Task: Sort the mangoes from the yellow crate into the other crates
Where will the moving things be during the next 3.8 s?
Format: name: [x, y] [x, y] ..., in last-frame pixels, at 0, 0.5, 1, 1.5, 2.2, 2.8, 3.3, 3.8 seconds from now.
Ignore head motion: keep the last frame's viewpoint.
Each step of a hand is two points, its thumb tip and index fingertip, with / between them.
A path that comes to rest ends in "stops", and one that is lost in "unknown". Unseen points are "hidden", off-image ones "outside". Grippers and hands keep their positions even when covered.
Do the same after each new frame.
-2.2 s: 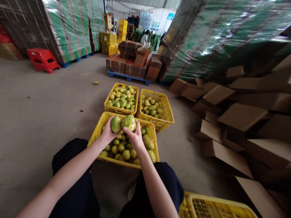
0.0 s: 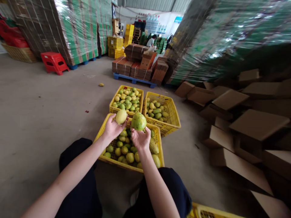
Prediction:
small pale yellow-green mango: [121, 117] [121, 116] [124, 117] [125, 118] [130, 118] [130, 121] [125, 137] [134, 108]
large bumpy green mango: [139, 122] [138, 120] [138, 122] [140, 121] [144, 117] [143, 120] [170, 122] [173, 125]
left hand: [117, 113]/[123, 111] [115, 113]/[127, 115] [122, 114]/[129, 116] [126, 118]/[125, 116] [125, 122]/[126, 115] [129, 124]/[131, 120] [126, 132]/[127, 137] [137, 111]/[135, 109]
right hand: [143, 124]/[138, 121] [142, 122]/[136, 123] [141, 122]/[136, 122] [140, 122]/[141, 123] [144, 125]/[148, 119] [148, 120]/[143, 119] [179, 124]/[167, 121] [181, 126]/[173, 126]

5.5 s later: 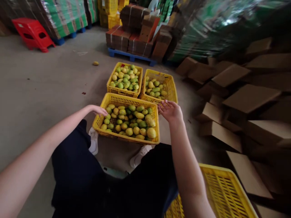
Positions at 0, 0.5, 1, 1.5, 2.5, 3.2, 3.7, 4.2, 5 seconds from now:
left hand: [111, 114]/[113, 115] [86, 86]/[98, 89] [113, 106]/[115, 107] [131, 126]/[133, 120] [150, 130]/[151, 130] [158, 137]/[159, 135] [148, 134]/[150, 129] [129, 137]/[129, 134] [130, 116]/[131, 117]
right hand: [166, 103]/[167, 102] [165, 107]/[165, 104] [162, 109]/[164, 107] [168, 102]/[169, 102] [173, 102]/[174, 102] [179, 104]/[179, 104] [169, 102]/[170, 102] [143, 116]/[148, 114] [129, 126]/[129, 122]

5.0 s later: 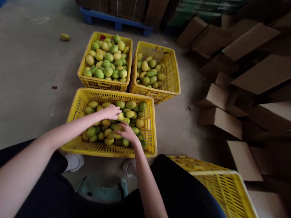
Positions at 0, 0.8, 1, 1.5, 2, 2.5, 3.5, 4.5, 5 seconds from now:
round green mango: hidden hidden hidden [96, 117] [74, 115] [82, 103] [87, 121] [97, 112] [90, 107]
oval olive-yellow mango: hidden hidden [122, 120] [121, 122] [130, 123] [129, 124] [110, 124] [121, 113] [124, 106]
left hand: [115, 118]/[118, 117] [112, 120]/[119, 112] [111, 122]/[119, 114] [104, 121]/[99, 117] [30, 129]/[83, 84] [54, 87]/[93, 87] [67, 100]/[99, 110] [90, 92]/[101, 102] [83, 88]/[93, 93]
right hand: [115, 133]/[116, 125] [123, 117]/[126, 115] [118, 121]/[122, 118] [117, 120]/[123, 118] [129, 132]/[129, 108] [143, 106]/[116, 115] [116, 111]/[104, 113] [124, 96]/[115, 103] [127, 103]/[124, 88]

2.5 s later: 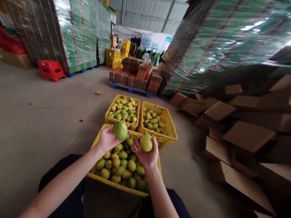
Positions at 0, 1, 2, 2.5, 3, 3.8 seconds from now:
round green mango: [121, 130] [126, 138] [126, 137] [120, 134] [121, 139] [133, 135]
oval olive-yellow mango: [146, 142] [137, 141] [139, 139] [141, 136] [127, 130] [121, 129]
left hand: [115, 121]/[125, 123] [122, 127]/[131, 134] [125, 126]/[130, 131] [119, 123]/[125, 126] [123, 123]/[128, 128] [120, 123]/[122, 124]
right hand: [152, 134]/[140, 137] [141, 135]/[134, 136] [142, 130]/[136, 133] [143, 134]/[142, 127] [113, 144]/[121, 128] [126, 139]/[134, 129]

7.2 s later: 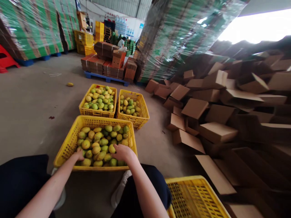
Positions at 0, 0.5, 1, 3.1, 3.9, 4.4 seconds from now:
round green mango: hidden hidden hidden [123, 137] [106, 133] [118, 125]
small yellow mango: hidden hidden hidden [98, 149] [86, 127] [98, 120]
right hand: [112, 156]/[113, 149] [110, 151]/[111, 145] [104, 150]/[108, 136] [120, 131]/[121, 132] [100, 140]/[107, 126] [122, 119]/[118, 121]

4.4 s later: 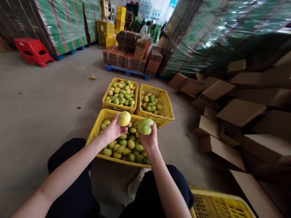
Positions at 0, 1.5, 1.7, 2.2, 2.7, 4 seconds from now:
round green mango: [145, 127] [141, 126] [140, 128] [140, 129] [133, 127] [136, 119]
small yellow mango: [124, 119] [127, 122] [126, 123] [126, 122] [120, 123] [124, 114]
left hand: [121, 112]/[129, 118] [131, 131]/[128, 116] [129, 130]/[127, 118] [129, 130]/[126, 118] [120, 115]/[124, 123] [121, 115]/[121, 107]
right hand: [151, 121]/[145, 122] [132, 127]/[141, 119] [129, 130]/[141, 120] [129, 129]/[141, 122] [137, 120]/[130, 124] [134, 124]/[141, 115]

